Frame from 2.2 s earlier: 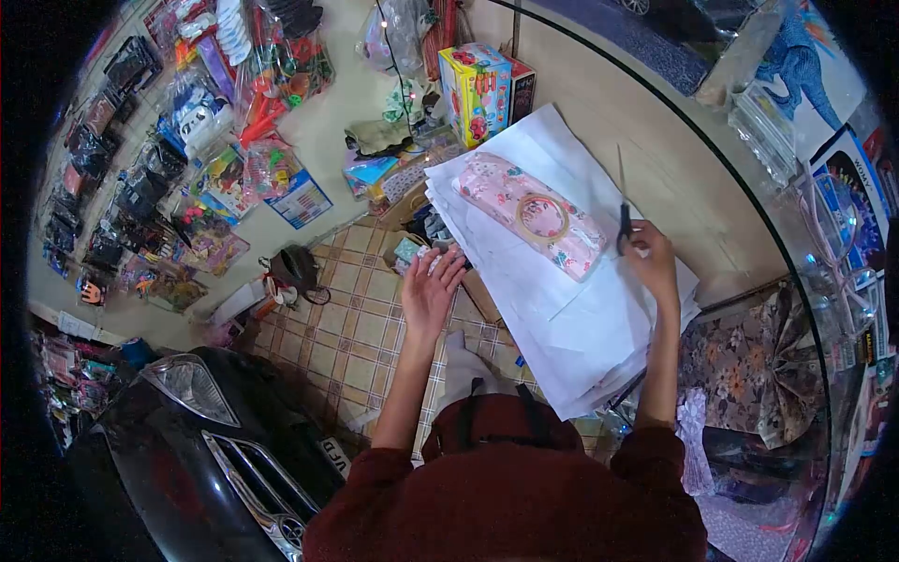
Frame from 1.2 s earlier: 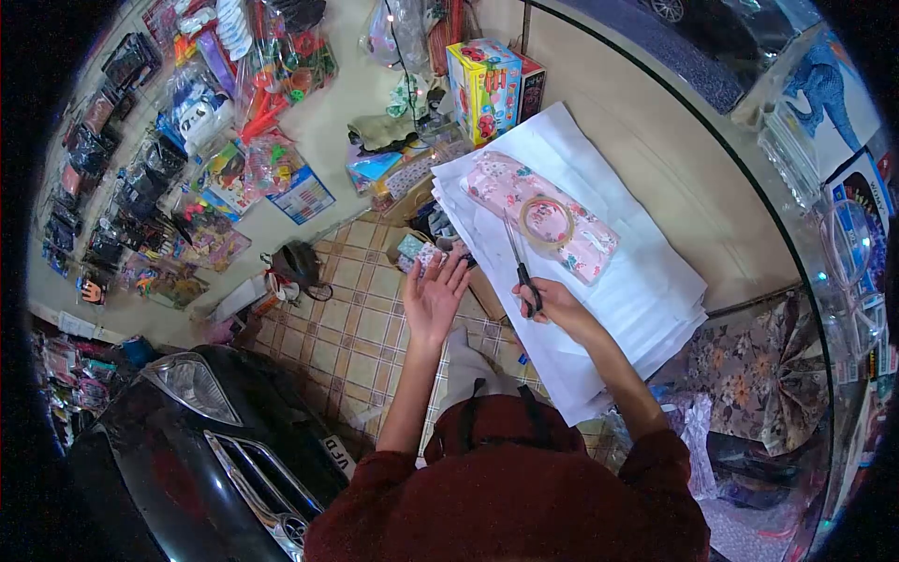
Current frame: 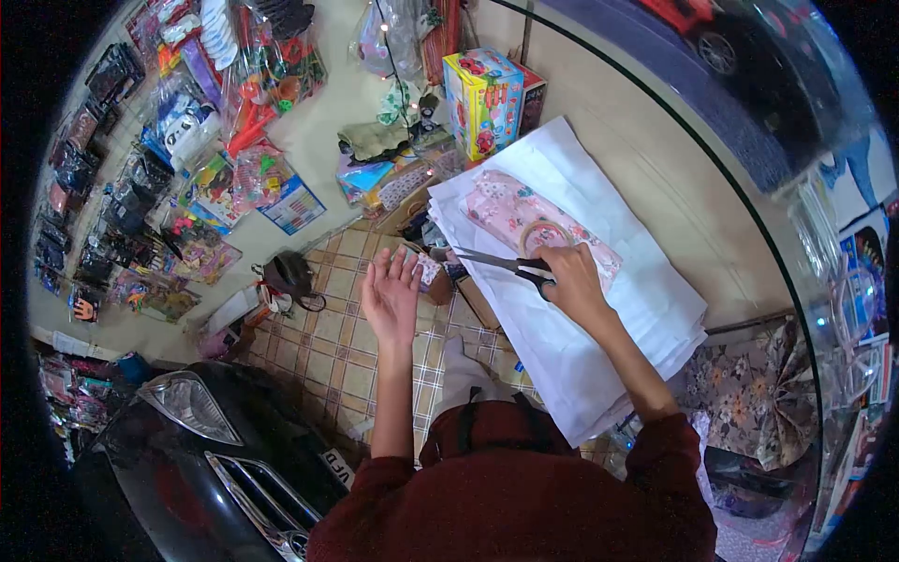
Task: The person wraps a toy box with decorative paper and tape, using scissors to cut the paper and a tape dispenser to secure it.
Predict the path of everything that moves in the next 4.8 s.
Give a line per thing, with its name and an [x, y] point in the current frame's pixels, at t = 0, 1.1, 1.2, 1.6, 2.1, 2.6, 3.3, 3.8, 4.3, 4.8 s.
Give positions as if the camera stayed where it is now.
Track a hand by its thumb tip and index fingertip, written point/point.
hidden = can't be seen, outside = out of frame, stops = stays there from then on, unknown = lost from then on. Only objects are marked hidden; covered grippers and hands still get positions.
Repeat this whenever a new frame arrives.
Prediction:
black-handled scissors: [508, 264] [439, 157] stops
roll of clear tape: [545, 242] [437, 146] stops
box wrapped in pink floral paper: [541, 233] [541, 233] [541, 233] [541, 233] [541, 233] [541, 233] [532, 227] [538, 225] [531, 213] [533, 212]
left hand: [367, 269]/[387, 251] [349, 179]/[365, 169] [351, 174]/[369, 165] unknown
right hand: [550, 285]/[539, 261] [460, 165]/[448, 145] [462, 159]/[449, 141] [457, 157]/[455, 154] [420, 146]/[413, 155] [478, 220]/[477, 216] [558, 268]/[575, 223] [551, 276]/[561, 208] [561, 268]/[572, 185] [569, 266]/[576, 182]

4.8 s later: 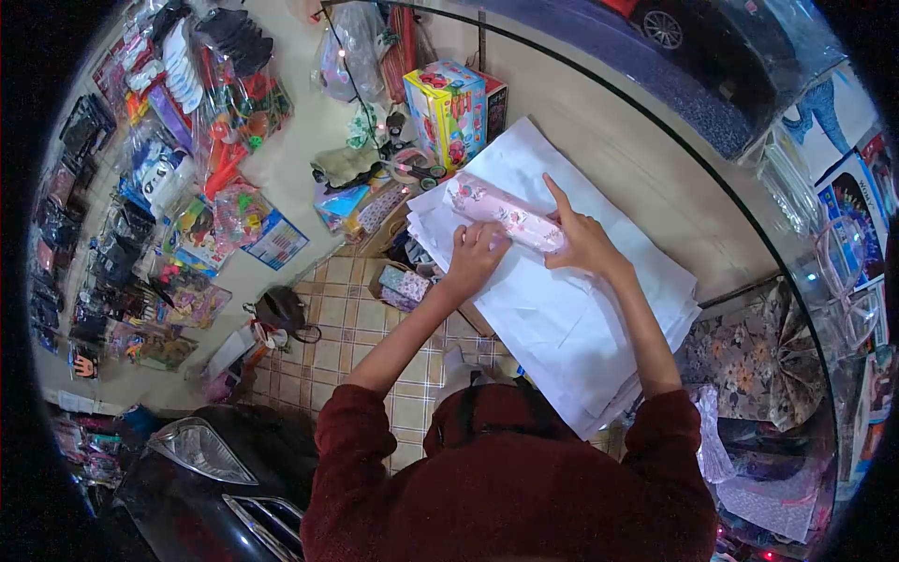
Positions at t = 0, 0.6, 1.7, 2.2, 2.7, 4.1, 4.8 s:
box wrapped in pink floral paper: [511, 215] [516, 269] stops
left hand: [499, 251]/[504, 242] [500, 259]/[502, 251] [501, 248]/[501, 227] [509, 262]/[504, 240] [519, 280]/[515, 257] stops
right hand: [553, 263]/[548, 179] [551, 260]/[535, 201] [525, 251]/[527, 195] [530, 237]/[525, 208] [500, 236]/[504, 239] [495, 237]/[496, 242] [498, 241]/[504, 243]

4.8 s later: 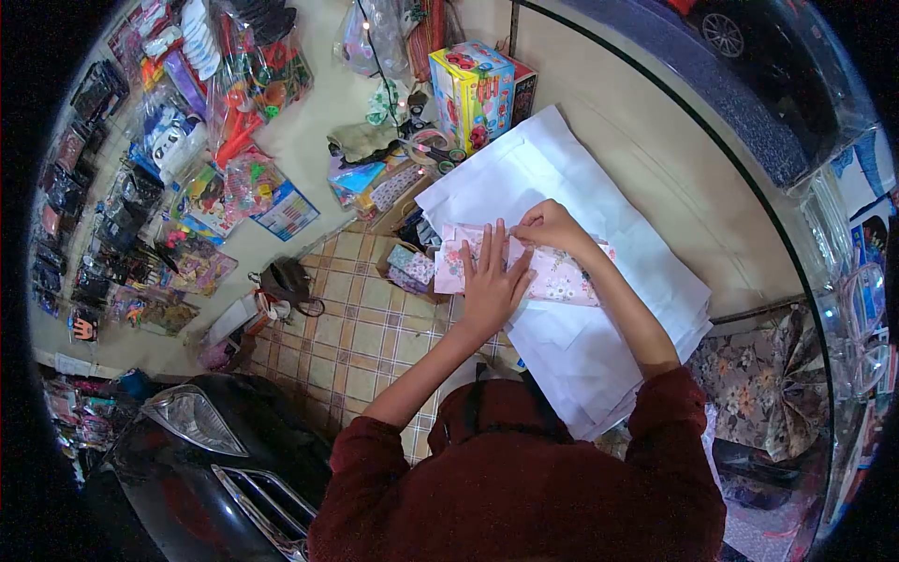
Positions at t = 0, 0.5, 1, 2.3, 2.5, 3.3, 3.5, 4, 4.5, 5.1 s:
box wrapped in pink floral paper: [523, 266] [522, 266] [526, 265] [525, 265] [525, 266] [527, 264] [526, 265] [536, 242] [533, 236] [536, 231]
left hand: [530, 275]/[529, 250] [531, 277]/[531, 249] [532, 278]/[532, 248] [532, 279]/[532, 244] [536, 279]/[523, 237] [513, 263]/[510, 232] [509, 260]/[506, 232] [476, 284]/[478, 265] [484, 280]/[474, 263] [486, 273]/[474, 248]
right hand: [514, 234]/[520, 236] [515, 233]/[526, 236] [518, 234]/[541, 241] [529, 241]/[561, 238] [537, 242]/[567, 238] [532, 270]/[535, 235] [528, 283]/[536, 234] [561, 243]/[525, 217] [541, 318]/[562, 273] [541, 317]/[547, 280]

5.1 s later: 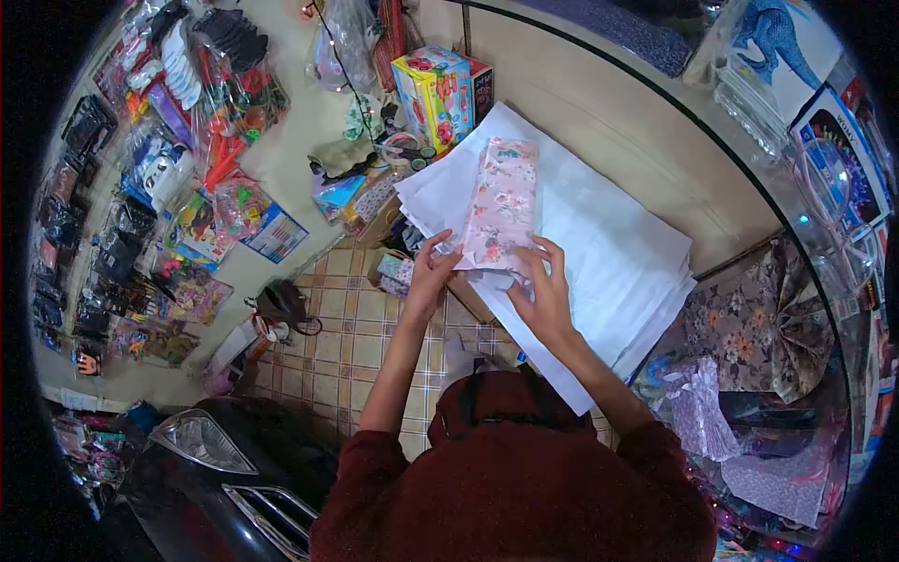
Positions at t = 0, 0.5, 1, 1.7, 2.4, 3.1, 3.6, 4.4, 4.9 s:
box wrapped in pink floral paper: [503, 205] [499, 205] [497, 209] [512, 246] [511, 240] [513, 232] [518, 230] [520, 242] [528, 235]
left hand: [462, 251]/[450, 233] [463, 255]/[451, 246] [468, 262]/[439, 251] [439, 253]/[446, 249] [446, 281]/[436, 270] [471, 290]/[452, 275] [465, 283]/[455, 275] [475, 296]/[469, 286] [452, 263]/[457, 248]
right hand: [518, 285]/[516, 246] [526, 281]/[522, 261] [506, 303]/[502, 280] [488, 262]/[480, 239] [441, 228]/[446, 223] [448, 215]/[448, 207] [455, 246]/[446, 231] [467, 254]/[461, 251] [509, 306]/[528, 233]

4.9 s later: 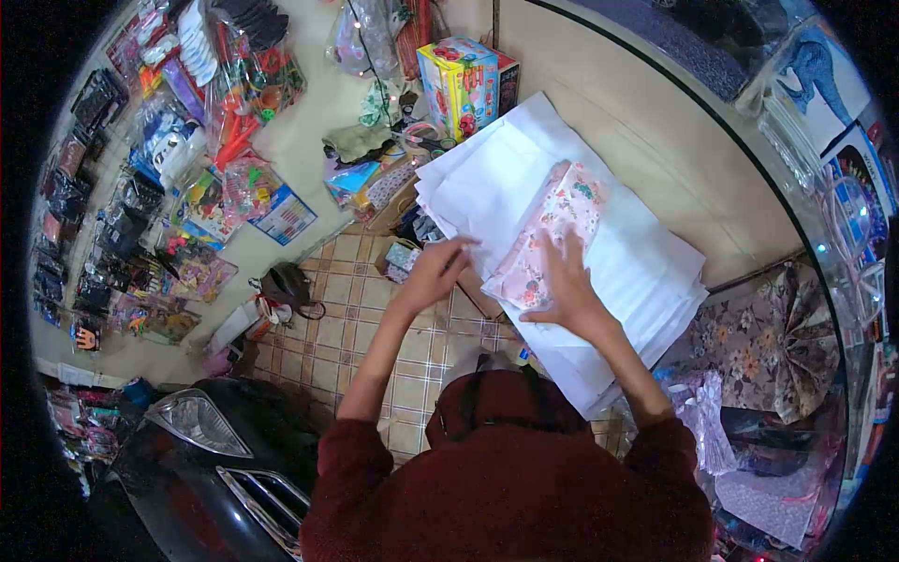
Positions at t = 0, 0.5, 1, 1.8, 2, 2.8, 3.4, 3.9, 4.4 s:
box wrapped in pink floral paper: [549, 237] [548, 242] [558, 195] [549, 207] [552, 212] [497, 189] stops
left hand: [470, 260]/[475, 244] [506, 253]/[512, 243] [426, 211]/[396, 200] [462, 233]/[451, 236] [453, 235]/[415, 228] [461, 219]/[455, 189] [454, 244]/[472, 190] [468, 251]/[491, 205] [481, 243]/[491, 201]
right hand: [525, 307]/[549, 235] [556, 242]/[578, 224] [579, 194]/[569, 185] [571, 201]/[557, 195] [572, 201]/[561, 197] [505, 182]/[520, 158] [509, 266]/[494, 210] [496, 255]/[497, 210] [495, 259]/[496, 210]

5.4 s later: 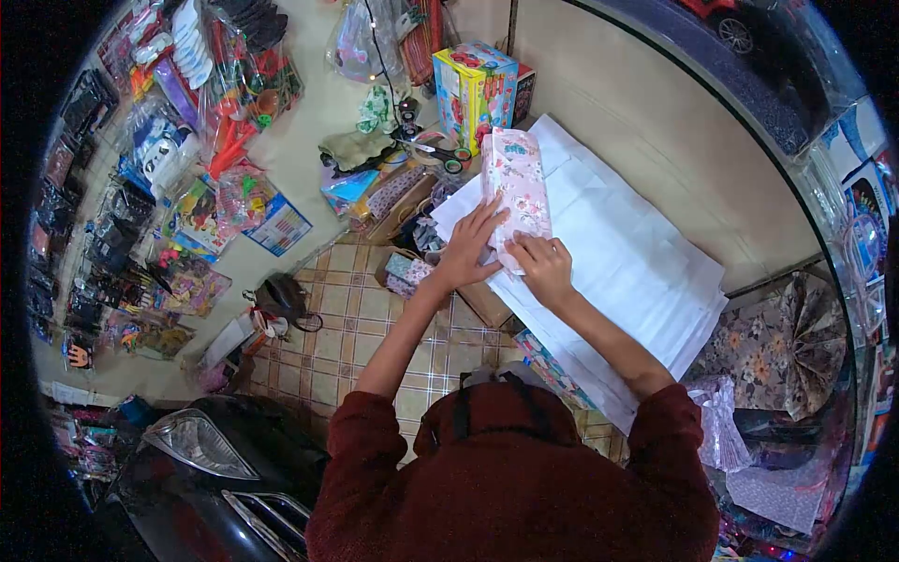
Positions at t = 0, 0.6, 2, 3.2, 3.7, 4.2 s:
left hand: [499, 265]/[508, 211] [499, 250]/[480, 207] [496, 256]/[481, 242] [484, 256]/[481, 239] [485, 263]/[484, 243] [481, 227]/[481, 210]
right hand: [521, 259]/[511, 244] [519, 259]/[513, 241] [510, 259]/[512, 246] [496, 256]/[498, 250] [491, 269]/[497, 250] [572, 257]/[567, 262]

